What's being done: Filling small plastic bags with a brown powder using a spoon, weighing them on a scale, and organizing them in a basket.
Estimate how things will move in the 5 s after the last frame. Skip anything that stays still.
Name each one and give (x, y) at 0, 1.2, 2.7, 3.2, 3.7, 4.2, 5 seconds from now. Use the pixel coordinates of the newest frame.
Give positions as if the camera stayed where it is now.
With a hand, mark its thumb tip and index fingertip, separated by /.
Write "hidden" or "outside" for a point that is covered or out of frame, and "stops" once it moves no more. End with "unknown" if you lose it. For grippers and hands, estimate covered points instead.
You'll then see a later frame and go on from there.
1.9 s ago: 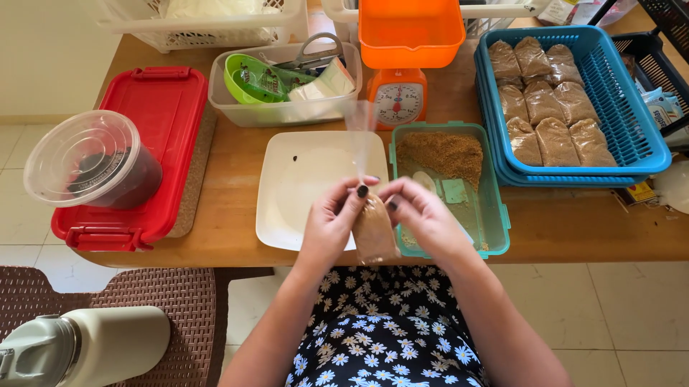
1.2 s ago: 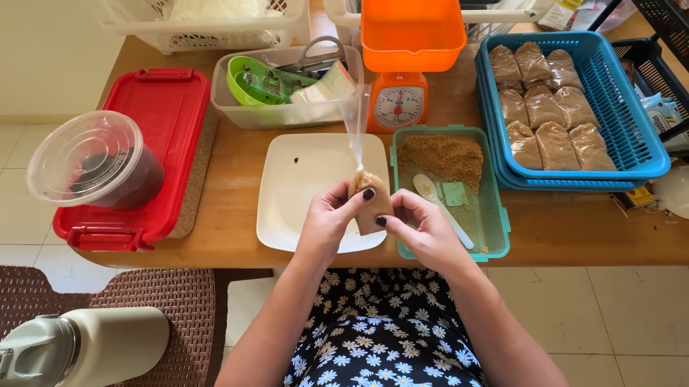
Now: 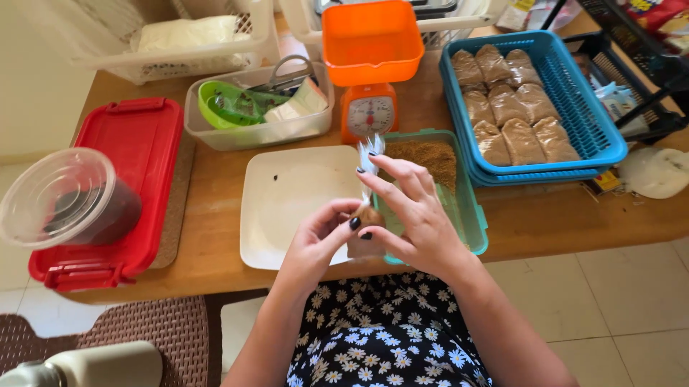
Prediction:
small filled bag of brown powder: (366, 228) (524, 59) (510, 61) stops
empty clear plastic bag: hidden hidden hidden hidden (278, 81) (276, 84) outside
pack of clear plastic bags: (298, 104) (298, 104) (298, 104) (299, 105) (289, 98) (279, 98) (280, 114)
left hand: (359, 222)/(366, 202) (358, 196)/(361, 180) (287, 127)/(285, 94) (291, 100)/(288, 102) (271, 79)/(271, 56) (255, 76)/(272, 71) outside
right hand: (360, 234)/(358, 176) (523, 53)/(526, 56) (466, 126)/(465, 96) (397, 199)/(389, 172) (389, 209)/(384, 179) (298, 133)/(287, 127) (274, 104)/(288, 102)

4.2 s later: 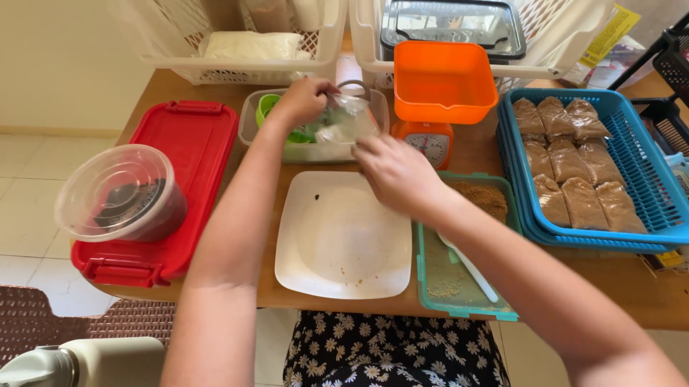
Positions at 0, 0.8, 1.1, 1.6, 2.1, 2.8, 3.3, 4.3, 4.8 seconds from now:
empty clear plastic bag: (342, 110) (298, 26) (277, 0) (391, 182) (438, 221) (445, 223) (443, 234) (390, 247) (413, 248)
pack of clear plastic bags: (347, 126) (336, 137) (329, 136) (354, 129) stops
left hand: (325, 100)/(341, 96) (281, 20)/(300, 13) outside (356, 210)/(374, 195) (395, 267)/(401, 215) (350, 254)/(363, 241) (350, 244)/(358, 247) (370, 244)/(371, 240) (409, 250)/(405, 246)
right hand: (364, 164)/(353, 157) (333, 127)/(345, 126) (336, 127)/(341, 137) (402, 177)/(386, 162) (488, 209)/(478, 200) (534, 215)/(519, 207) (534, 228)/(524, 220) (405, 261)/(404, 247) (415, 255)/(411, 250)

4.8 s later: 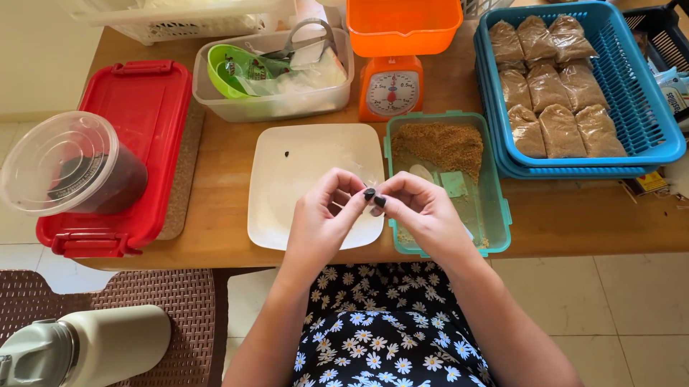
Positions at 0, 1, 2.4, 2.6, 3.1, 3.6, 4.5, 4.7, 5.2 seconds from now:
empty clear plastic bag: (372, 193) (373, 199) (392, 178) (397, 174) (400, 169) (389, 155) stops
white plastic spoon: (433, 188) (433, 188) (433, 188) (433, 188) (433, 188) (437, 196) (416, 169) (418, 166) (423, 161)
left hand: (368, 195)/(365, 192) (368, 204)/(368, 198) (383, 179)/(380, 160) (396, 172)/(393, 168) (395, 160)/(391, 155) (383, 147)/(379, 137) (376, 145)/(377, 139) (374, 144)/(376, 140) (381, 145)/(378, 143)
right hand: (376, 200)/(371, 195) (378, 212)/(384, 215) (403, 180)/(401, 179) (400, 176)/(400, 178) (415, 167)/(411, 167) (447, 211)/(457, 211) (420, 182)/(426, 180) (420, 177)/(425, 173) (436, 174)/(432, 164)

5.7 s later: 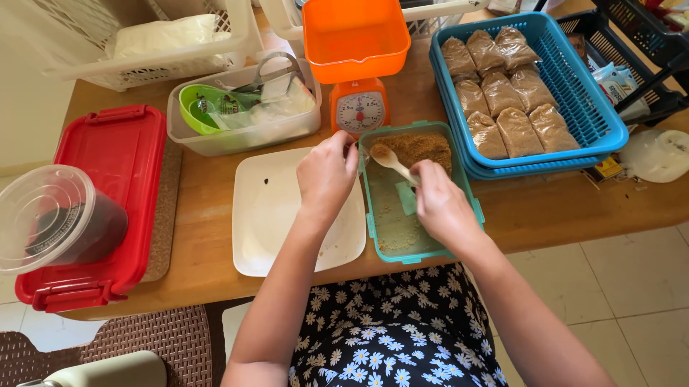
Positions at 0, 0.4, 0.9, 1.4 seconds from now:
empty clear plastic bag: (362, 156) (370, 158) (376, 158) (368, 153)
white plastic spoon: (402, 170) (423, 162) (415, 164) (393, 141)
left hand: (351, 147)/(351, 147) (364, 145)/(364, 146) (376, 143)/(377, 145) (365, 138)/(362, 143)
right hand: (420, 187)/(414, 175) (450, 186)/(442, 170) (444, 180)/(436, 169) (423, 133)/(417, 152)

